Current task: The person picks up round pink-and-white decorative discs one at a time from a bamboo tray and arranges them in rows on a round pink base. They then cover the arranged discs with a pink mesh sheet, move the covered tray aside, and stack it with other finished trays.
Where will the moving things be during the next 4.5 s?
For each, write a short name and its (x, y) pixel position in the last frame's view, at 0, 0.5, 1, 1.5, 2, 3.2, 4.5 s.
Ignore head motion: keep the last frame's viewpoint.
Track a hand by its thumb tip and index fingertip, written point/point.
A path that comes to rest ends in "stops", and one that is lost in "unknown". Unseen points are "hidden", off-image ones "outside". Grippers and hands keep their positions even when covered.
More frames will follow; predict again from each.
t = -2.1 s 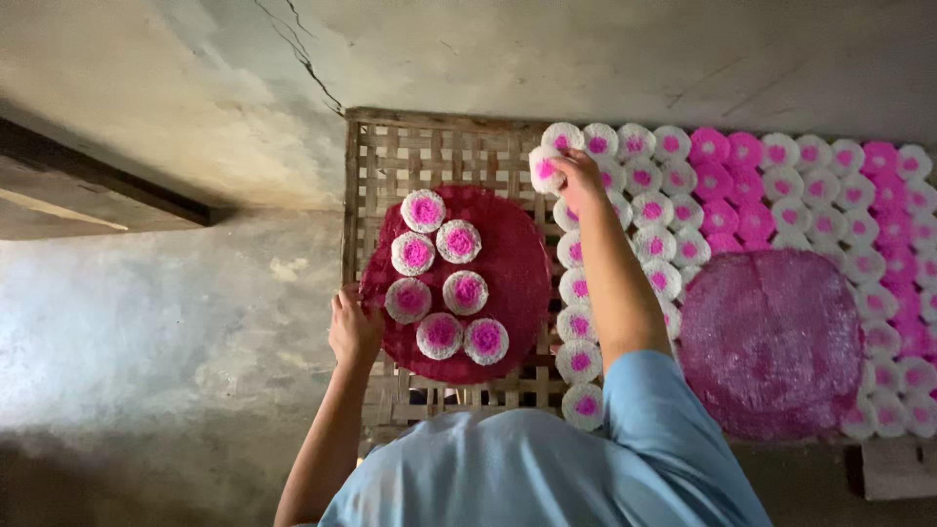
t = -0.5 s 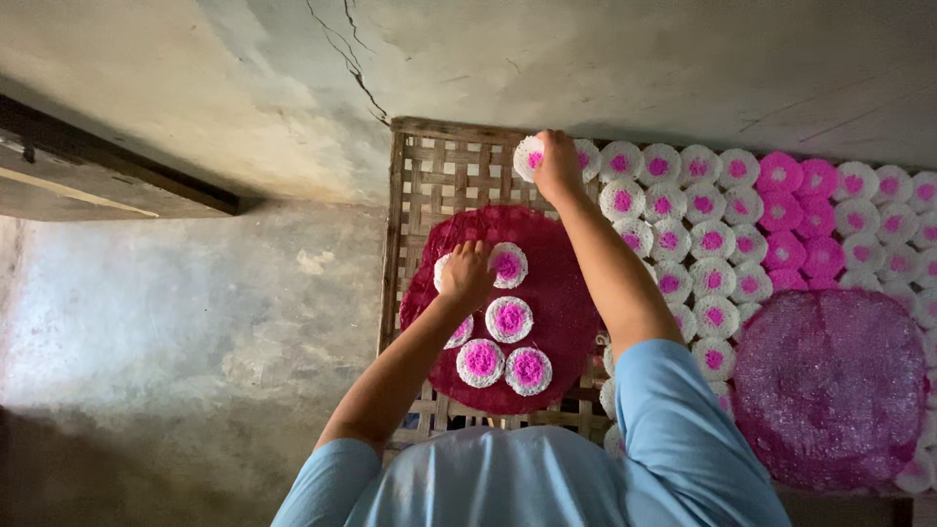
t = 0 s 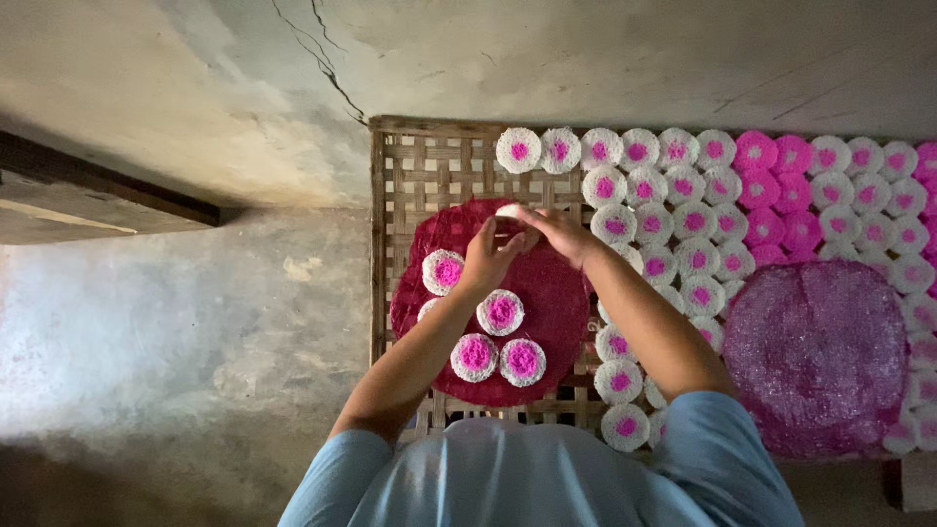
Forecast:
white disc with pink center: (512, 214) (468, 149) (475, 144) stops
white disc with pink center: (445, 272) (445, 272) (450, 265) (462, 172) (430, 138) hidden (431, 141)
white disc with pink center: (432, 313) (432, 313) (432, 313) (432, 313) (443, 315) (389, 136) (390, 139)
white disc with pink center: (501, 312) (501, 312) (501, 312) (501, 312) (501, 312) (501, 312) (550, 200)
left hand: (520, 235)/(515, 225) (431, 273)/(416, 265) (453, 268)/(436, 255) (457, 293)/(441, 264) (456, 321)/(447, 304) (420, 281)/(409, 261) (461, 346)/(456, 338)
right hand: (521, 211)/(507, 219) (469, 142)/(472, 120) (486, 227)/(485, 221) (473, 173)/(466, 150) (448, 135)/(437, 94) (419, 133)/(415, 102) (543, 192)/(553, 166)

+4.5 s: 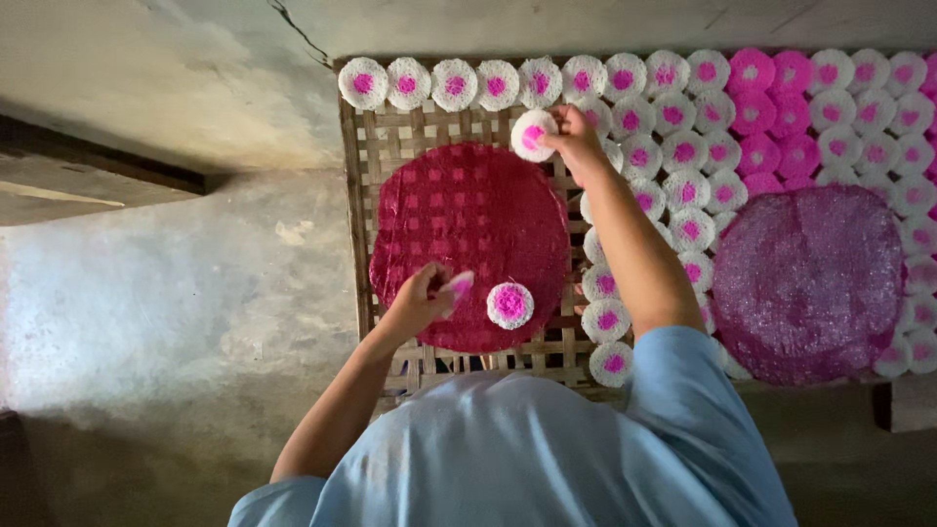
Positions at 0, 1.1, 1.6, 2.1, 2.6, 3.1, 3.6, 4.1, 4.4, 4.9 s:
white disc with pink center: (534, 135) (547, 118) stops
white disc with pink center: (455, 291) (501, 122) stops
white disc with pink center: (509, 305) (509, 305) (501, 305) (507, 287) (456, 131) (452, 114) (464, 126) stops
round red mesh sheet: (470, 246) (470, 246) (470, 246) (470, 246) (470, 246) (470, 246) (470, 246) (615, 268) (840, 247) (751, 227)
left hand: (454, 295)/(448, 287) (447, 346)/(448, 307) (446, 329)/(447, 318) (449, 336)/(452, 328) (444, 330)/(449, 322) (447, 329)/(449, 323) (443, 322)/(439, 305) (458, 317)/(462, 306) (448, 338)/(452, 329) (603, 343)/(605, 334)
right hand: (531, 129)/(541, 100) (505, 112)/(501, 79) (492, 315)/(497, 290) (512, 287)/(514, 284) (469, 112)/(459, 92) (464, 99)/(457, 60) (521, 188)/(536, 159) (739, 223)/(742, 222) (913, 297)/(936, 293) (810, 268)/(836, 265)

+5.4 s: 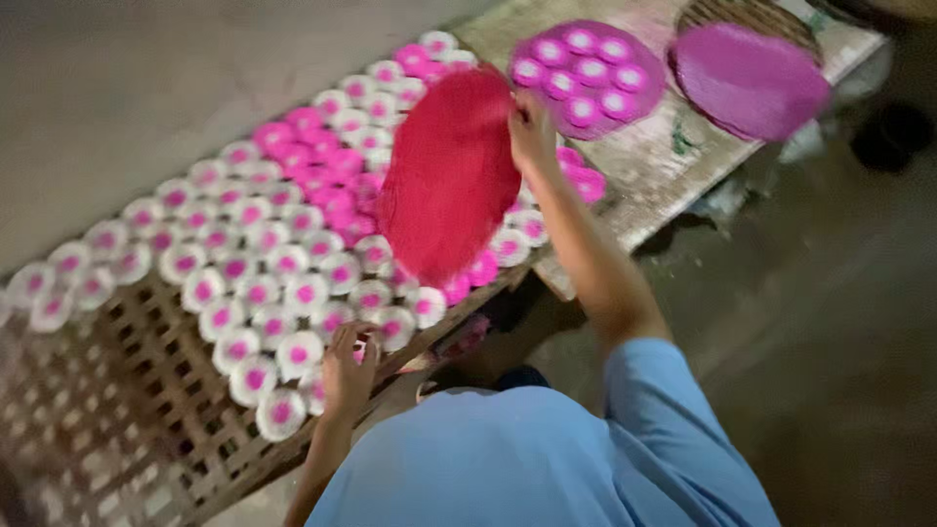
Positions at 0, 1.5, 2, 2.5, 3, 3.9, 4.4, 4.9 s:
round red mesh sheet: (449, 176) (699, 89) (699, 89) (699, 89) hidden hidden hidden hidden
round pink mesh sheet: (587, 78) (550, 90) (558, 66) (394, 265) (186, 464) (63, 479) stops
pink disc with white center: (550, 51) (550, 51) (522, 28) hidden hidden (65, 399) (81, 395) (173, 294)
pink disc with white center: (527, 70) (527, 70) (500, 29) hidden hidden outside outside outside
pink disc with white center: (580, 41) (580, 41) (546, 17) (351, 228) (152, 406) (177, 400) (187, 397) (187, 397)
pink disc with white center: (613, 48) (613, 48) (581, 10) (383, 208) (165, 394) (35, 479) stops
pink disc with white center: (591, 70) (591, 70) (567, 46) (384, 259) (170, 452) outside stops
pink disc with white center: (628, 78) (628, 78) (602, 46) (427, 237) (224, 417) outside stops
pink disc with white center: (559, 83) (559, 83) (536, 56) (350, 286) (123, 494) outside stops
pink disc with white center: (581, 110) (581, 110) (556, 89) (389, 320) outside outside outside outside
pink disc with white center: (616, 104) (616, 104) (590, 86) (435, 294) (214, 500) outside stops
left hand: (371, 338)/(374, 327) (481, 99)/(460, 88) (496, 65)/(488, 64) (292, 306)/(281, 303) outside (21, 476)/outside (47, 450)/(26, 438) (46, 427)/(33, 427)
right hand: (507, 98)/(512, 103) (607, 54)/(612, 57) (599, 11)/(602, 8) (414, 183)/(415, 185) (222, 346)/(229, 345) (90, 417)/(75, 402) (78, 391)/(80, 382) (147, 291)/(151, 260)

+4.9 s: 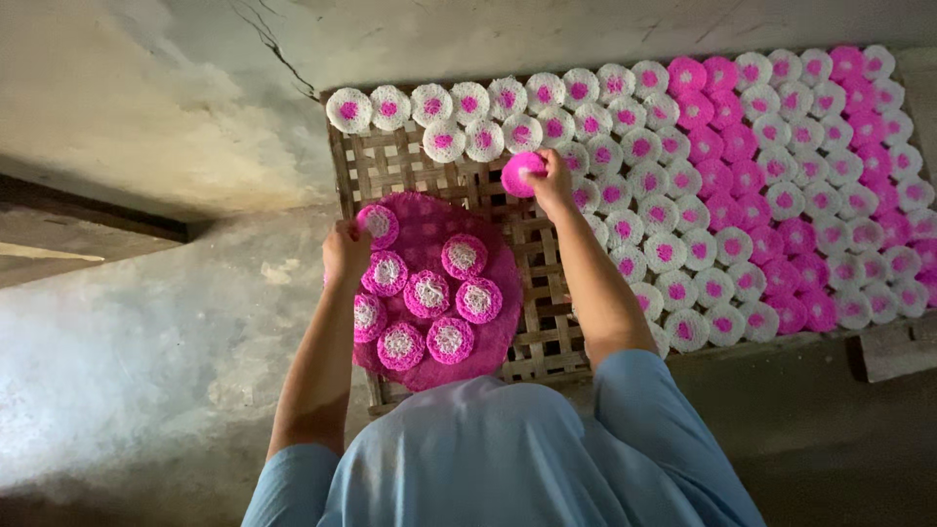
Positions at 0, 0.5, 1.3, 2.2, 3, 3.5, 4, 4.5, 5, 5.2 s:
pink disc with white center: (376, 225) (384, 226) (540, 206) stops
pink disc with white center: (463, 256) (463, 256) (465, 257) (547, 241) (555, 244) stops
pink disc with white center: (477, 300) (477, 300) (477, 300) (484, 304) (552, 284) (562, 283) stops
pink disc with white center: (427, 293) (427, 293) (427, 293) (427, 293) (427, 293) (501, 345) (562, 324) stops
pink disc with white center: (449, 340) (449, 340) (449, 340) (449, 340) (449, 340) (457, 348) (464, 355) (548, 379) (579, 374) (571, 368)
left hand: (368, 226)/(355, 218) (388, 212)/(379, 207) (455, 254)/(447, 235) (482, 297)/(469, 274) (421, 288)/(423, 265) (492, 343)/(491, 324) (449, 349)/(447, 318) (481, 342)/(481, 326) (383, 268)/(364, 250) (389, 266)/(378, 257)
right hand: (511, 161)/(527, 136) (523, 161)/(525, 137) (541, 196)/(552, 171) (552, 237)/(566, 211) (550, 279)/(563, 255) (524, 325)/(499, 321) (564, 317)/(581, 293) (538, 364)/(540, 348) (574, 362)/(587, 337) (550, 338)/(561, 317)

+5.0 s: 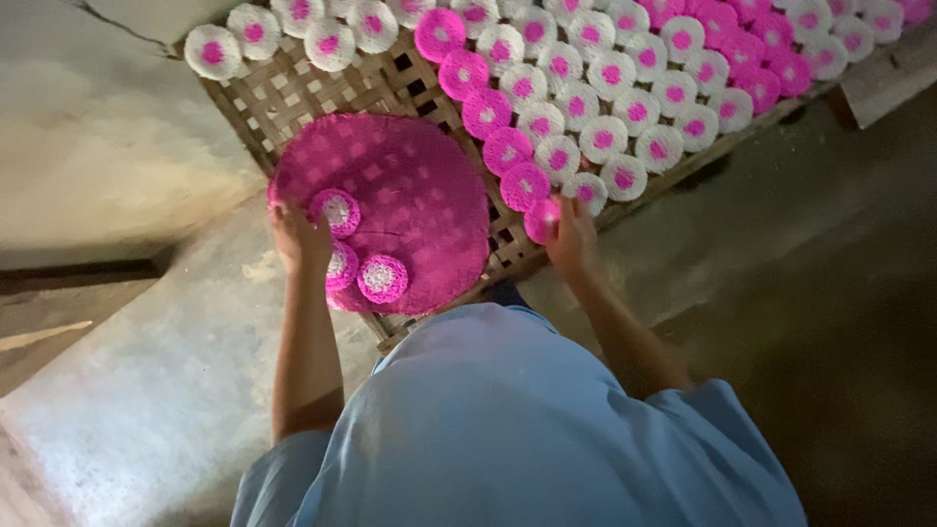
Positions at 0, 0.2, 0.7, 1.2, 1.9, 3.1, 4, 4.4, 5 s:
round pink mesh sheet: (379, 214) (379, 214) (379, 214) (379, 214) (379, 214) (379, 214) (330, 224) (324, 226) (631, 22)
pink disc with white center: (545, 220) (531, 214) (524, 208) stops
pink disc with white center: (335, 212) (339, 210) (406, 113) (379, 42) stops
pink disc with white center: (338, 265) (338, 265) (340, 263) (342, 260) (364, 210) (416, 86) stops
pink disc with white center: (382, 278) (382, 278) (382, 278) (382, 278) (380, 257) (354, 264) (451, 128) (439, 131) (433, 127)
left hand: (326, 208)/(299, 196) (331, 202)/(315, 197) (345, 220)/(317, 196) (344, 245)/(326, 242) (383, 251)/(352, 224) (325, 278)/(329, 271) (269, 281)/(268, 264) (287, 267)/(288, 249) (277, 141)/(274, 132)
right hand: (552, 222)/(555, 192) (519, 208)/(520, 182) (388, 102)/(393, 87) (383, 31)/outside (391, 180)/(387, 168) (421, 67)/(421, 43) (452, 118)/(456, 86) (409, 140)/(413, 105) outside

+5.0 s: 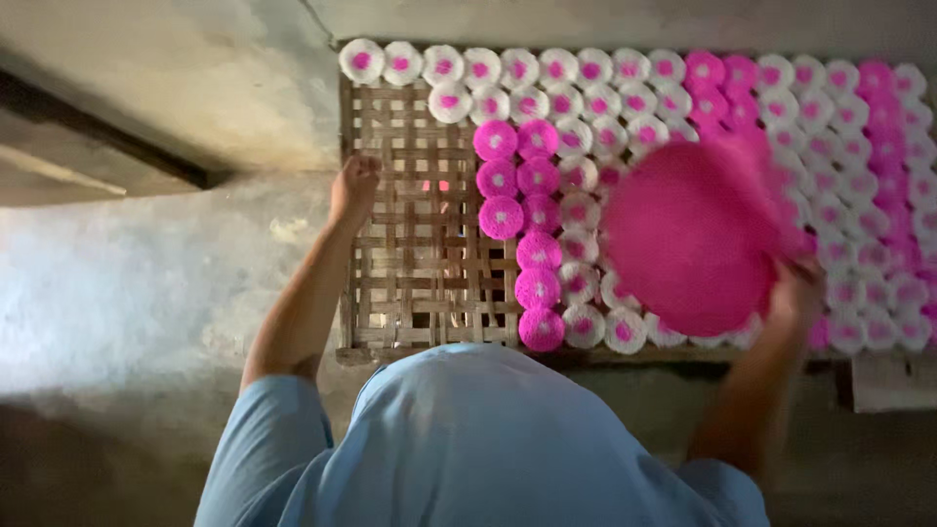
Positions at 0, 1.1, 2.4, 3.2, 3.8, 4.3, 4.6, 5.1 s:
white disc with pink center: (401, 63) (401, 63) (401, 63) (401, 63) (408, 80) (475, 284) (540, 378) (509, 367)
white disc with pink center: (362, 60) (372, 76) (511, 309) (510, 319) (504, 316) (512, 330) stops
white disc with pink center: (449, 102) (457, 126) (513, 287) stops
round pink mesh sheet: (703, 234) (739, 276) stops
left hand: (376, 169)/(378, 160) (391, 78)/(368, 68) (489, 294)/(495, 282) (412, 128)/(409, 104) (418, 79)/(395, 56) (473, 272)/(486, 258) (449, 323)/(455, 312) (425, 323)/(430, 308)
right hand: (789, 254)/(799, 250) (460, 126)/(472, 119) (524, 313)/(530, 303) (519, 324)/(546, 312) (501, 317)/(512, 306) (496, 282)/(487, 276) (550, 371)/(559, 357) (518, 366)/(541, 348)

